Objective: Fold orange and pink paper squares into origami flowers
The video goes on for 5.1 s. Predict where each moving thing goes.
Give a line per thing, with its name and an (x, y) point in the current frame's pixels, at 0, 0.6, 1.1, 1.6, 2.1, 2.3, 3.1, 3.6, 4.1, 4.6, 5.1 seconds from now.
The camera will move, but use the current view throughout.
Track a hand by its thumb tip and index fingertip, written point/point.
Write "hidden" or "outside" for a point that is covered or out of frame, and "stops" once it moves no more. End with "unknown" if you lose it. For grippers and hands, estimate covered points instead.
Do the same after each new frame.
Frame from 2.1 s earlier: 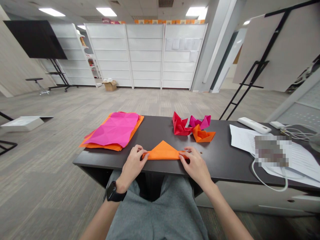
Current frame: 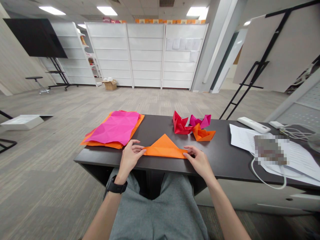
left hand: (146, 150)/(140, 143) (146, 150)/(143, 145) (146, 156)/(157, 154) (157, 166)/(161, 157) (156, 169)/(159, 154) (145, 166)/(146, 153) (152, 153)/(154, 145) (152, 153)/(153, 143) (147, 147)/(142, 141) (147, 147)/(141, 140) (146, 148)/(146, 143)
right hand: (185, 153)/(183, 148) (185, 153)/(182, 148) (187, 156)/(178, 153) (164, 166)/(158, 153) (184, 169)/(180, 155) (184, 168)/(179, 155) (184, 155)/(184, 145) (188, 151)/(189, 146) (187, 151)/(188, 147) (188, 152)/(190, 148) (188, 151)/(186, 149)

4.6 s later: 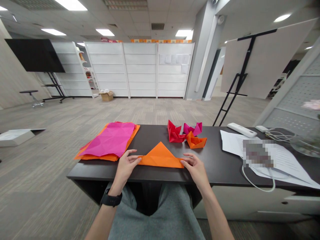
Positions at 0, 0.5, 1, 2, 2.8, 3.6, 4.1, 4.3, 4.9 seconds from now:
left hand: (142, 158)/(136, 151) (141, 158)/(141, 154) (145, 160)/(148, 156) (154, 157)/(157, 152) (140, 157)/(133, 150) (139, 159)/(142, 157) (140, 161)/(142, 162) (140, 159)/(141, 159) (141, 158)/(140, 158)
right hand: (181, 160)/(183, 156) (181, 160)/(180, 157) (177, 161)/(176, 160) (177, 161)/(176, 154) (176, 159)/(171, 160) (175, 160)/(170, 162) (175, 160)/(172, 159) stops

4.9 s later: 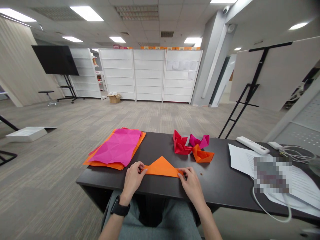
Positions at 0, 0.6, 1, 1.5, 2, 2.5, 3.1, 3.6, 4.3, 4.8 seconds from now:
orange paper being folded: (162, 168) (162, 167) (161, 168) (161, 167) (161, 168) (161, 170) (163, 163) (160, 165) (164, 172) (162, 176)
left hand: (145, 169)/(145, 169) (144, 169)/(143, 161) (145, 170)/(148, 166) (148, 183)/(150, 172) (153, 183)/(151, 173) (151, 184)/(150, 173) (147, 171)/(143, 169) (156, 167)/(155, 163) (149, 167)/(154, 167) (148, 173)/(158, 173)
right hand: (181, 173)/(178, 171) (181, 172)/(181, 172) (180, 174)/(175, 173) (179, 183)/(174, 173) (179, 186)/(172, 174) (178, 189)/(174, 177) (173, 172)/(167, 172) (168, 172)/(163, 172) (177, 170)/(171, 164) (176, 177)/(166, 169)

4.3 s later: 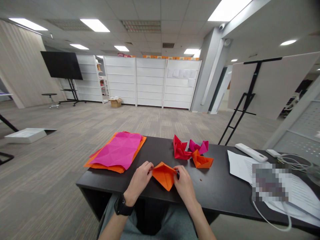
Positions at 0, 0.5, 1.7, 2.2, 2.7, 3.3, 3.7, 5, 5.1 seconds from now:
orange paper being folded: (164, 175) (162, 180) (163, 181) (163, 183) stops
left hand: (150, 170)/(155, 171) (148, 177)/(158, 177) (151, 207)/(163, 189) (151, 194)/(159, 186) (156, 192)/(158, 188) (154, 188)/(157, 189) (154, 189)/(158, 188) (156, 186)/(160, 185) (156, 184)/(159, 185)
right hand: (177, 174)/(171, 168) (176, 182)/(166, 173) (173, 195)/(160, 185) (169, 203)/(161, 186) (169, 195)/(161, 189) (168, 187)/(162, 181) (168, 190)/(161, 182) (169, 186)/(162, 178) (168, 186)/(162, 180)

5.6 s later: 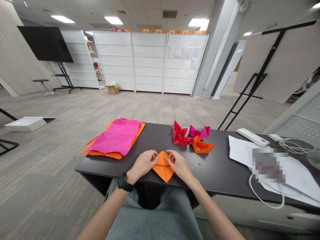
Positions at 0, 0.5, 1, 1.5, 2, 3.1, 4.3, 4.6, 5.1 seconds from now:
orange paper being folded: (164, 166) (161, 166) (161, 166) (162, 166) (161, 177) (163, 174) (163, 167) (163, 166) (161, 165)
left hand: (156, 158)/(158, 157) (155, 158)/(158, 159) (158, 179)/(160, 164) (157, 181)/(158, 164) (150, 180)/(157, 178) (149, 186)/(157, 170) (155, 171)/(158, 171) (155, 164)/(158, 164) (154, 167)/(160, 168)
right hand: (168, 158)/(165, 151) (165, 163)/(161, 157) (162, 167)/(156, 157) (175, 176)/(170, 162) (184, 176)/(179, 163) (169, 190)/(165, 173) (171, 173)/(166, 173) (169, 161)/(167, 164) (166, 166)/(162, 166)

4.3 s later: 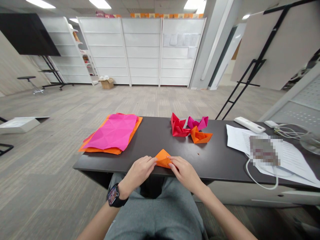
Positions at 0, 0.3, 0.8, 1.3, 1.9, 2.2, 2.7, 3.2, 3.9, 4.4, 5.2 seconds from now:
orange paper being folded: (163, 159) (163, 158) (160, 158) (162, 156) (162, 158) (162, 160) (161, 153) (161, 152) (164, 153) (162, 158) (162, 163)
left hand: (155, 164)/(158, 163) (154, 157)/(158, 156) (153, 160)/(160, 160) (159, 176)/(162, 161) (147, 178)/(153, 164) (151, 174)/(154, 166) (165, 155)/(161, 158) (161, 154)/(162, 156) (158, 154)/(160, 156) (151, 157)/(156, 153) (153, 178)/(164, 170)
right hand: (171, 164)/(166, 164) (168, 153)/(167, 156) (166, 158)/(162, 158) (163, 172)/(158, 158) (175, 171)/(170, 159) (172, 167)/(168, 162) (164, 162)/(161, 165) (161, 160)/(159, 156) (169, 159)/(168, 149) (173, 157)/(165, 151) (174, 171)/(161, 162)

